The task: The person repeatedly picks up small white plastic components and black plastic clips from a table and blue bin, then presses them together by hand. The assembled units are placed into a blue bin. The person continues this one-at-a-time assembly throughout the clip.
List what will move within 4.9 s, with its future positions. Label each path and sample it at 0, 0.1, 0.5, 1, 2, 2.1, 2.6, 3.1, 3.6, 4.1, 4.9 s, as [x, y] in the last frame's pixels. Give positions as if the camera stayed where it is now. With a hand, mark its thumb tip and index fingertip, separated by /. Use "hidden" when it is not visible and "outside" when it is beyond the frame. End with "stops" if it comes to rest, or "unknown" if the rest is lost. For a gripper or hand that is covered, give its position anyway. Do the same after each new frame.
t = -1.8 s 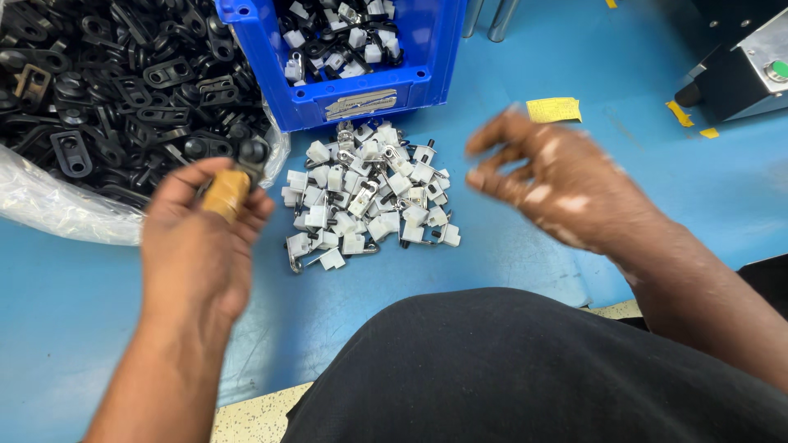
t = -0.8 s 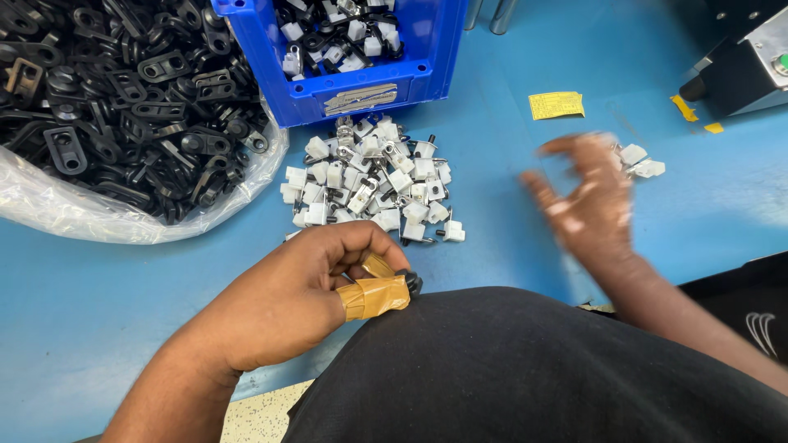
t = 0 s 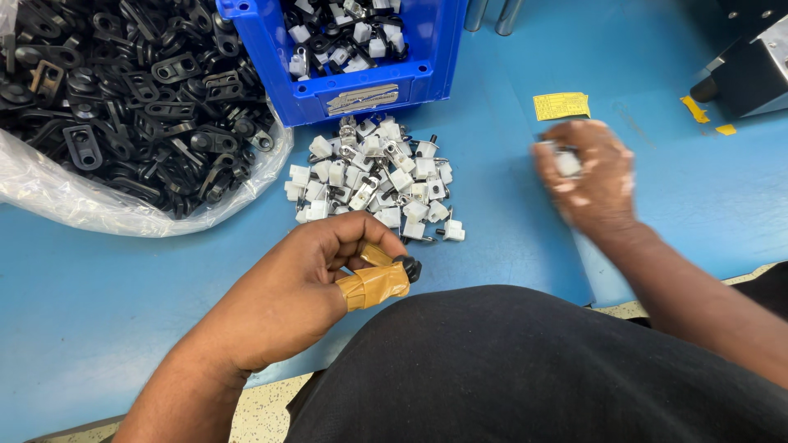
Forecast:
black oval plastic clip: [409, 268] [410, 268] [386, 267] [374, 204] [508, 137] [516, 135] [431, 182] [375, 157] [366, 200] [359, 212] [365, 150]
handful of white plastic connectors: [565, 161] [481, 176] hidden hidden hidden hidden hidden hidden hidden hidden hidden
white connector with metal tab: hidden hidden hidden [452, 151] [559, 106] [566, 107] [446, 157] [392, 141] [385, 162] [393, 172] [418, 140]
left hand: [374, 297]/[404, 263] [377, 295]/[406, 263] [355, 299]/[381, 264] [357, 213]/[370, 174] [485, 143]/[503, 126] [489, 145]/[509, 133] [411, 187]/[416, 147] [351, 178]/[353, 132] [353, 171]/[345, 133] [360, 165]/[353, 127] [335, 149]/[333, 116]
right hand: [533, 151]/[546, 146] [454, 168]/[464, 157] [391, 189]/[397, 157] [452, 178]/[455, 132] [564, 133]/[562, 76] [569, 132]/[567, 85] [454, 172]/[437, 140] [390, 172]/[396, 118] [379, 201]/[401, 142] [370, 209]/[407, 151] [373, 178]/[413, 131]

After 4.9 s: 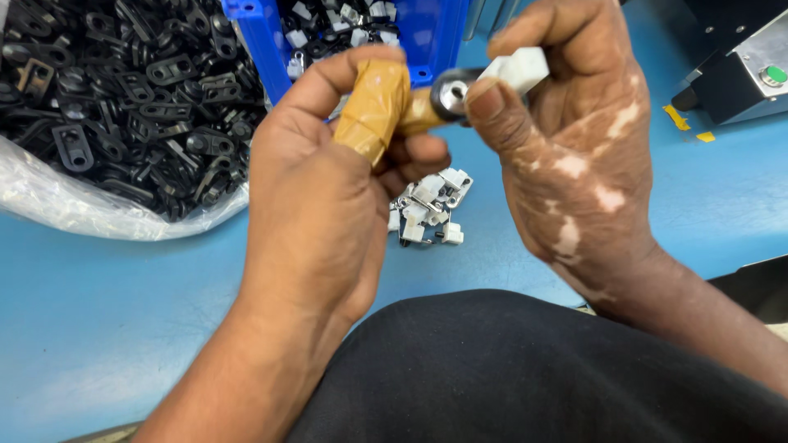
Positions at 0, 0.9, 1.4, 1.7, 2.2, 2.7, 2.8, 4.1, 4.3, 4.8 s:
black oval plastic clip: [451, 94] [410, 128] [423, 104] [447, 108] [437, 148] [422, 185] [420, 184] hidden hidden hidden
white connector with metal tab: [513, 73] [428, 138] [438, 123] [452, 116] [427, 128] [412, 176] [411, 176] hidden hidden hidden
black oval plastic clip: hidden hidden hidden hidden hidden hidden hidden hidden [171, 115] [349, 176]
white connector with metal tab: hidden hidden hidden hidden hidden hidden hidden [422, 175] [421, 182] [407, 130]
left hand: [417, 96]/[410, 68] [413, 101]/[393, 54] [394, 114]/[391, 68] [381, 111]/[413, 89] [387, 166]/[409, 140] [411, 206]/[406, 165] [411, 207]/[407, 168] [179, 125]/[172, 103] [180, 121]/[173, 97] [329, 146]/[329, 145]
right hand: [472, 109]/[500, 71] [418, 167]/[441, 109] [419, 178]/[471, 103] [421, 165]/[480, 92] [443, 171]/[443, 130] [425, 214]/[434, 178] [425, 216]/[434, 179] [423, 198]/[433, 170] [420, 198]/[438, 178] [416, 151]/[420, 117]

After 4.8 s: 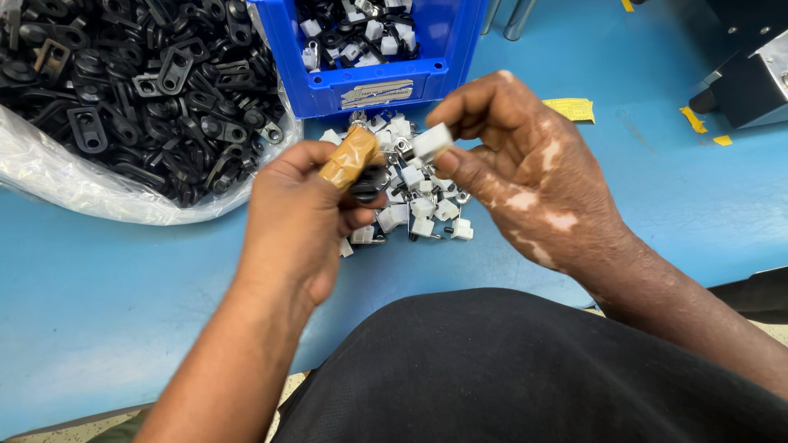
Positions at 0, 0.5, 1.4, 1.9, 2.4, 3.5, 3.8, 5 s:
black oval plastic clip: [368, 183] [402, 169] [440, 128] [422, 129] [433, 128] [441, 66] [422, 105] [448, 106]
white connector with metal tab: [431, 143] [439, 140] [453, 81] [457, 67] [469, 72] [513, 66] [440, 134] [459, 132]
left hand: [350, 153]/[349, 152] [392, 147]/[403, 134] [437, 128]/[411, 76] [386, 124]/[385, 66] [416, 92]/[400, 47] [401, 95]/[373, 40] [398, 95]/[370, 32] [412, 130]/[406, 52]
right hand: [440, 164]/[444, 130] [445, 165]/[448, 126] [451, 105]/[450, 63] [444, 124]/[474, 58] [453, 111]/[490, 66] [463, 92]/[472, 68] [423, 167]/[454, 100] [418, 193]/[489, 97]

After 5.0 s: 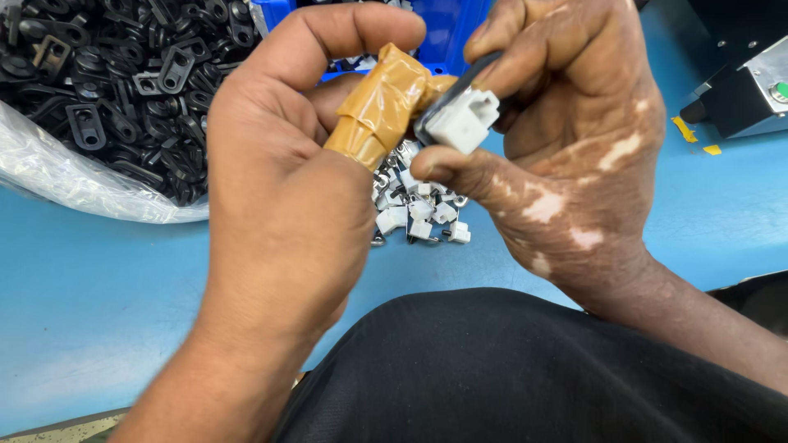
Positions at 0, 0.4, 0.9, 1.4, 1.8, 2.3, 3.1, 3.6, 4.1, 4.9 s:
black oval plastic clip: [453, 94] [473, 84] [436, 150] hidden hidden hidden hidden hidden hidden hidden
white connector with metal tab: [463, 121] [484, 91] [423, 144] hidden hidden hidden hidden hidden hidden hidden
black oval plastic clip: hidden hidden hidden hidden [202, 178] [325, 163] [305, 242] [189, 311] [204, 256] [179, 257]
white connector with metal tab: hidden hidden hidden [423, 222] [423, 222] [429, 206] [309, 180] [145, 296] [181, 259] [174, 266]
left hand: [415, 118]/[411, 40] [410, 102]/[433, 68] [384, 153]/[408, 143] [214, 174]/[219, 151] [219, 182]/[209, 161] [303, 174]/[318, 154] [281, 230]/[296, 206] [136, 337]/[174, 302] [179, 289]/[221, 249] [143, 279]/[206, 251]
right hand: [422, 181]/[494, 86] [446, 144]/[508, 60] [444, 176]/[442, 148] [473, 106]/[509, 4] [428, 217]/[423, 190] [421, 212]/[437, 189] [317, 192]/[310, 171] [170, 302]/[148, 259] [213, 266]/[188, 219] [230, 263]/[181, 237]

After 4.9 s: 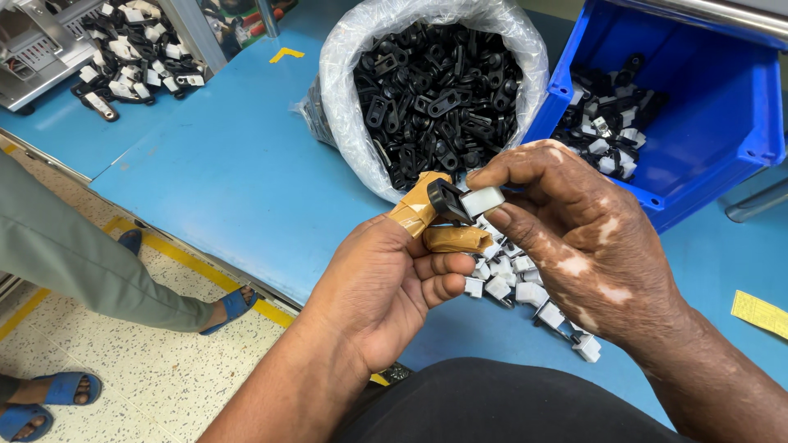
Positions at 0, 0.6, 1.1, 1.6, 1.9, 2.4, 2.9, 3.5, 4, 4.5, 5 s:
black oval plastic clip: [449, 202] [450, 206] [482, 195] [615, 206] [678, 182] [665, 196] [682, 204] [663, 155] [551, 143] [492, 156] [535, 157]
white connector with metal tab: [481, 201] [480, 205] [521, 192] [640, 171] [718, 163] [711, 181] [741, 189] [754, 171] [597, 156] [507, 180] [527, 184]
left hand: [426, 202]/[462, 208] [425, 207]/[461, 211] [453, 185]/[481, 192] [582, 190]/[598, 160] [664, 194]/[679, 148] [639, 187]/[644, 172] [684, 179]/[677, 161] [620, 149]/[627, 127] [515, 154]/[507, 110] [464, 152]/[455, 113] [511, 153]/[524, 107]
right hand: [490, 221]/[479, 189] [488, 224]/[477, 193] [526, 207]/[518, 179] [620, 184]/[617, 154] [690, 177]/[687, 147] [672, 209]/[728, 165] [696, 209]/[772, 181] [675, 183]/[715, 159] [551, 155]/[577, 131] [478, 206]/[525, 162] [485, 217]/[557, 163]

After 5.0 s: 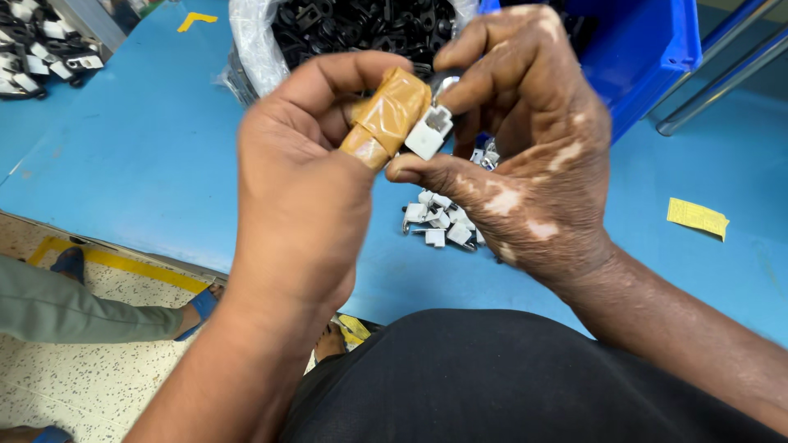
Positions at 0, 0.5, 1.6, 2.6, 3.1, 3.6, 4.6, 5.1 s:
black oval plastic clip: [437, 98] [523, 115] hidden hidden hidden hidden hidden hidden
white connector with metal tab: [428, 132] [554, 120] hidden hidden hidden hidden hidden hidden
black oval plastic clip: hidden hidden [370, 187] [358, 192] [371, 189] [360, 172] [590, 113] [517, 75]
white connector with metal tab: hidden hidden [433, 179] [382, 155] [387, 152] [396, 147] [614, 79] [543, 67]
left hand: [410, 98]/[414, 40] [419, 136]/[449, 127] [363, 221]/[358, 178] [332, 187]/[342, 169] [336, 182]/[354, 171] [333, 178]/[363, 177] [573, 111]/[592, 59] [491, 105]/[505, 38]
right hand: [396, 179]/[463, 101] [525, 121]/[528, 63] [435, 193]/[451, 185] [379, 173]/[375, 139] [378, 171]/[379, 138] [390, 161]/[391, 123] [606, 94]/[613, 68] [542, 96]/[562, 48]

